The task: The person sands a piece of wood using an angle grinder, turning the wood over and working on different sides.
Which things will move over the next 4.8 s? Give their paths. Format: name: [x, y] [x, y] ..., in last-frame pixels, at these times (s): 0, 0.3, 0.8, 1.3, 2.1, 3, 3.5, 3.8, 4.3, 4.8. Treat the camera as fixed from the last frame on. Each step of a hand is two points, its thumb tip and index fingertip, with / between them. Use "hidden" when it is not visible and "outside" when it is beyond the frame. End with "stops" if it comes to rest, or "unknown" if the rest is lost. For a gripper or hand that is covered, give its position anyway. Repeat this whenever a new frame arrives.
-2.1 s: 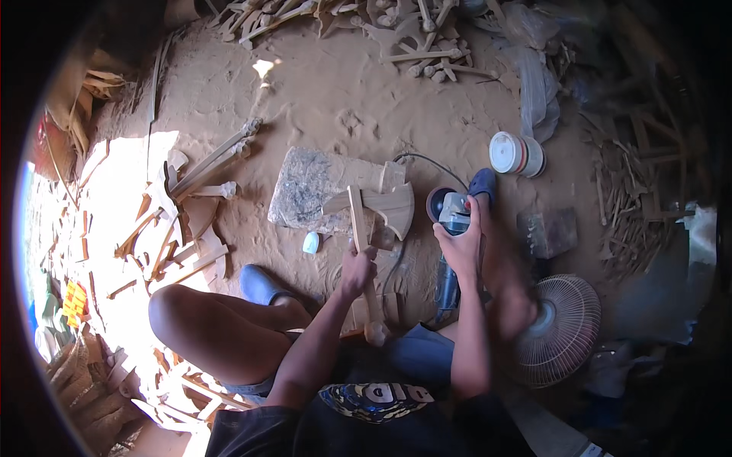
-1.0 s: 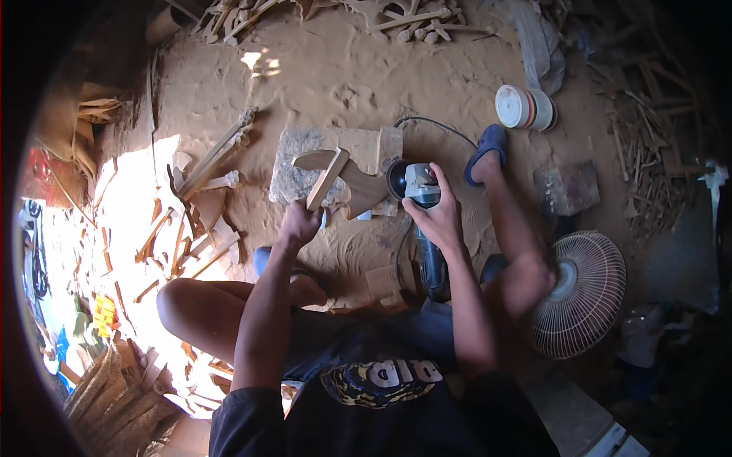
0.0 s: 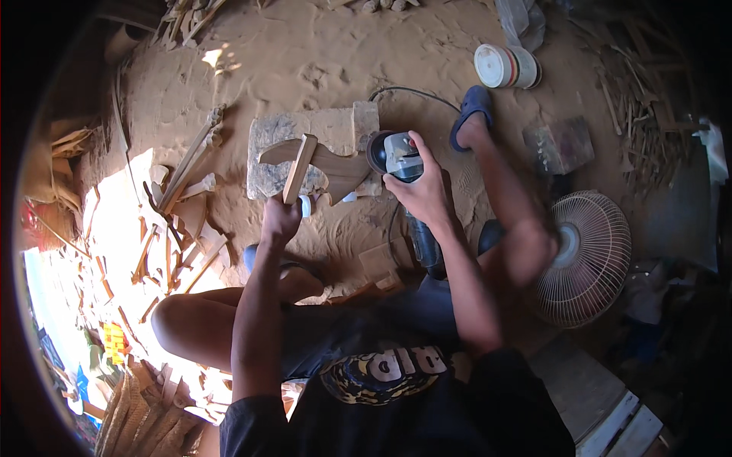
carved wooden axe: [300, 168] [302, 168] [300, 169] [301, 168] [299, 167] [294, 151] [309, 146] [307, 146] [309, 147] [302, 142]
blue angle grinder: [408, 181] [379, 181] [370, 181] [379, 186] [375, 184] [410, 184] [371, 213] [361, 213] [373, 230] [358, 206]
left hand: [299, 199]/[295, 200] [300, 199]/[298, 200] [297, 198]/[294, 202] [299, 199]/[296, 199] [297, 196]/[295, 199] [296, 187]/[295, 190] [302, 170]/[310, 184] [299, 170]/[309, 189] [302, 171]/[312, 187] [297, 167]/[306, 178]
right hand: [388, 177]/[412, 134] [355, 180]/[379, 133] [345, 182]/[365, 133] [356, 183]/[384, 140] [355, 179]/[383, 137] [395, 184]/[423, 135] [360, 221]/[371, 170] [351, 221]/[359, 170] [359, 238]/[367, 189] [351, 214]/[358, 162]

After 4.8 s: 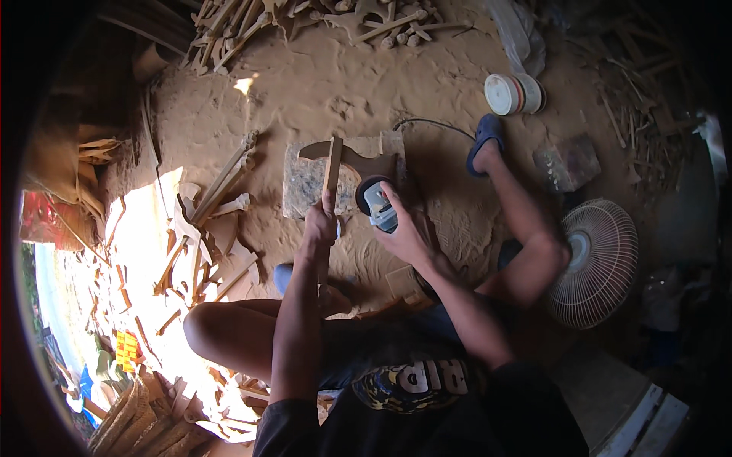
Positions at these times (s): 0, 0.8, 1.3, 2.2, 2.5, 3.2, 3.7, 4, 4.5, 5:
carved wooden axe: [333, 167] [331, 168] [332, 169] [330, 172] [335, 170] [331, 172] [331, 171] [323, 178] [330, 164] [372, 177]
blue angle grinder: [387, 222] [412, 216] [371, 191] [382, 210] [380, 195] [373, 193] [401, 209] [466, 200] [477, 217] [490, 219]
left hand: [329, 188]/[335, 200] [327, 190]/[336, 210] [329, 190]/[339, 212] [329, 193]/[337, 215] [333, 192]/[342, 213] [331, 194]/[338, 216] [327, 193]/[335, 216] [312, 195]/[321, 218] [315, 185]/[320, 214] [340, 189]/[339, 179]
right hand: [380, 229]/[386, 182] [397, 222]/[416, 178] [362, 197]/[369, 149] [375, 220]/[384, 177] [369, 203]/[381, 159] [365, 204]/[373, 158] [390, 221]/[402, 176] [451, 199]/[476, 163] [473, 210]/[474, 193] [492, 210]/[481, 205]

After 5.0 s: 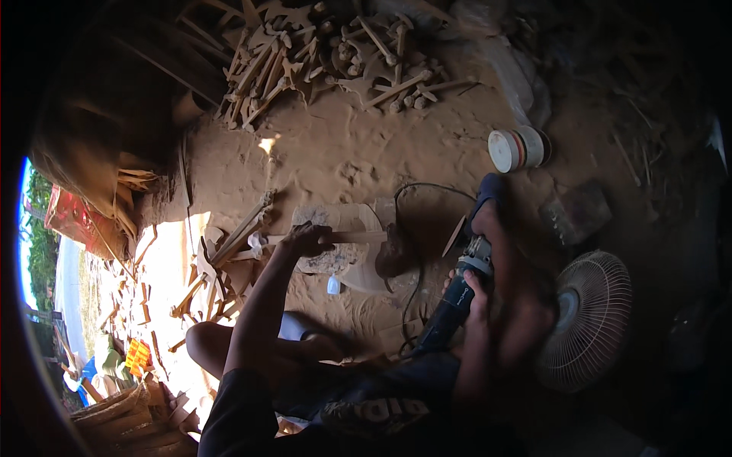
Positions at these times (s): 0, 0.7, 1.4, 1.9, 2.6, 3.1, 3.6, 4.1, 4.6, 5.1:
carved wooden axe: [361, 239] [369, 245] [364, 243] [363, 242] [365, 243] [365, 244] [361, 245] [348, 249] stops
blue angle grinder: [467, 281] [415, 258] [386, 265] [381, 253] [399, 253] [400, 241] [409, 242] [394, 253] [380, 256] [376, 258]
left hand: [331, 249]/[332, 240] [349, 251]/[331, 241] [344, 248]/[328, 242] [343, 247]/[327, 243] [344, 248]/[328, 242] [343, 248]/[327, 244] [339, 247]/[315, 238] [320, 247]/[295, 249] [327, 239]/[310, 233] [325, 240]/[309, 234]
right hand: [467, 272]/[459, 267] [403, 267]/[413, 222] [383, 274]/[381, 232] [377, 262]/[377, 221] [394, 263]/[400, 223] [393, 249]/[399, 210] [401, 249]/[407, 211] [387, 262]/[390, 218] [374, 265]/[374, 225] [370, 267]/[373, 227]

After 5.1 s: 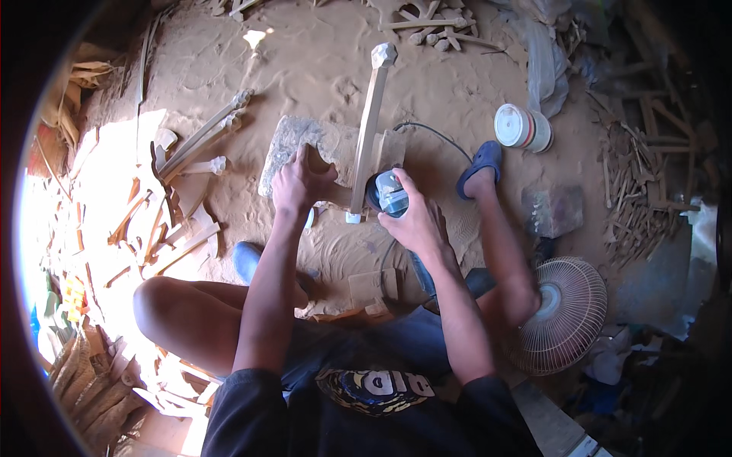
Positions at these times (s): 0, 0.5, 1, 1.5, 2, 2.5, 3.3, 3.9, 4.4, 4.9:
blue angle grinder: [396, 205] [411, 189] [419, 201] [425, 201] [463, 229] [421, 246] [412, 237] [436, 203] [456, 210] [466, 235]
left hand: [332, 167]/[311, 155] [333, 167]/[312, 154] [333, 168]/[312, 153] [333, 168]/[313, 157] [357, 209]/[356, 179] [349, 207]/[349, 202] stops
right hand: [387, 214]/[399, 169] [404, 204]/[414, 160] [408, 208]/[425, 170] [416, 209]/[433, 171] [446, 230]/[478, 200] [410, 251]/[427, 218] [400, 243]/[417, 206] [422, 207]/[440, 170] [436, 197]/[445, 165] [446, 225]/[453, 193]

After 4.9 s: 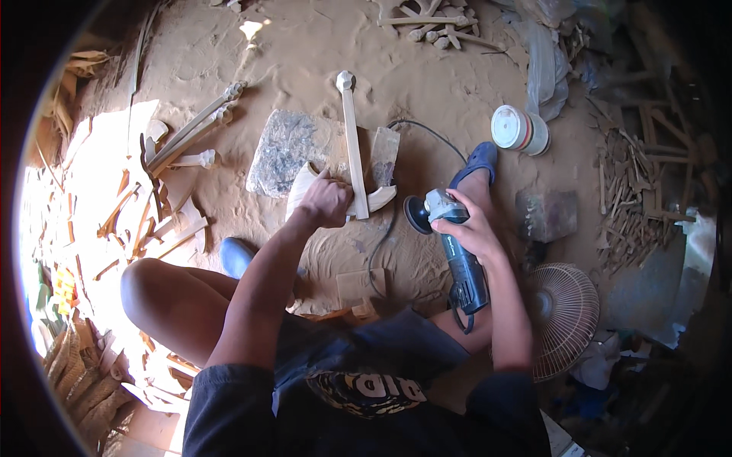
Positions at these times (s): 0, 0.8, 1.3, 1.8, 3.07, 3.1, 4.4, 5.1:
carved wooden axe: [357, 185] [320, 90] [329, 179] [355, 196] [351, 196] [353, 196] [319, 176] [344, 185]
blue angle grinder: [455, 238] [486, 244] [466, 223] [403, 203] [376, 222] [378, 225] [446, 246] [457, 230]
left hand: [337, 207]/[339, 203] [302, 94]/[294, 77] [308, 169]/[301, 161] [348, 170]/[338, 175] [348, 169]/[337, 174] [346, 169]/[335, 175] [306, 147]/[304, 159] [341, 159]/[331, 160]
right hand: [434, 228]/[443, 194] [519, 239]/[493, 218] [461, 217]/[466, 195] [390, 215]/[410, 168] [371, 227]/[384, 191] [368, 230]/[381, 193] [442, 238]/[473, 225] [440, 224]/[477, 204]

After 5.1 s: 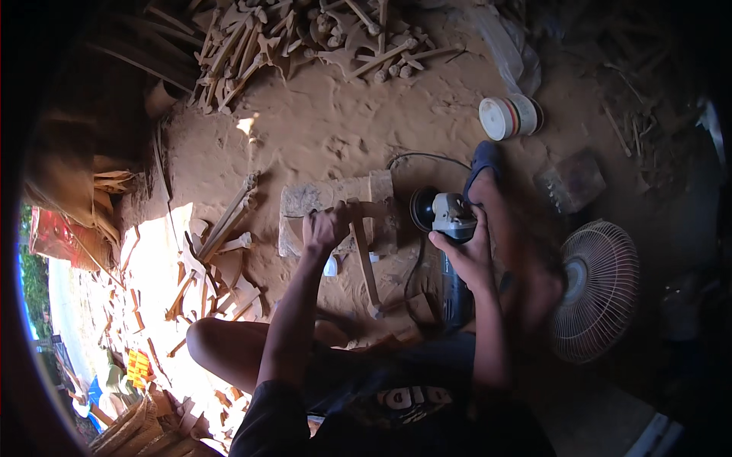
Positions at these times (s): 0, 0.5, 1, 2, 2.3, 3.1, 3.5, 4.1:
carved wooden axe: [358, 231] [362, 243] [367, 236] [366, 237] [365, 237] [364, 236] [359, 226] [381, 251]
blue angle grinder: [454, 234] [403, 216] [396, 211] [391, 211] [394, 211] [449, 235] [447, 217] [405, 250]
left hand: [348, 210]/[341, 213] [347, 227]/[344, 220] [353, 222]/[354, 219] [352, 217]/[349, 223] [350, 216]/[348, 221] [347, 210]/[346, 218] [338, 206]/[335, 216] [367, 232]/[362, 235]
right hand: [434, 234]/[467, 204] [378, 220]/[400, 180] [370, 214]/[391, 174] [367, 216]/[387, 170] [369, 216]/[390, 170] [426, 232]/[455, 201] [428, 227]/[459, 180] [402, 263]/[413, 218]

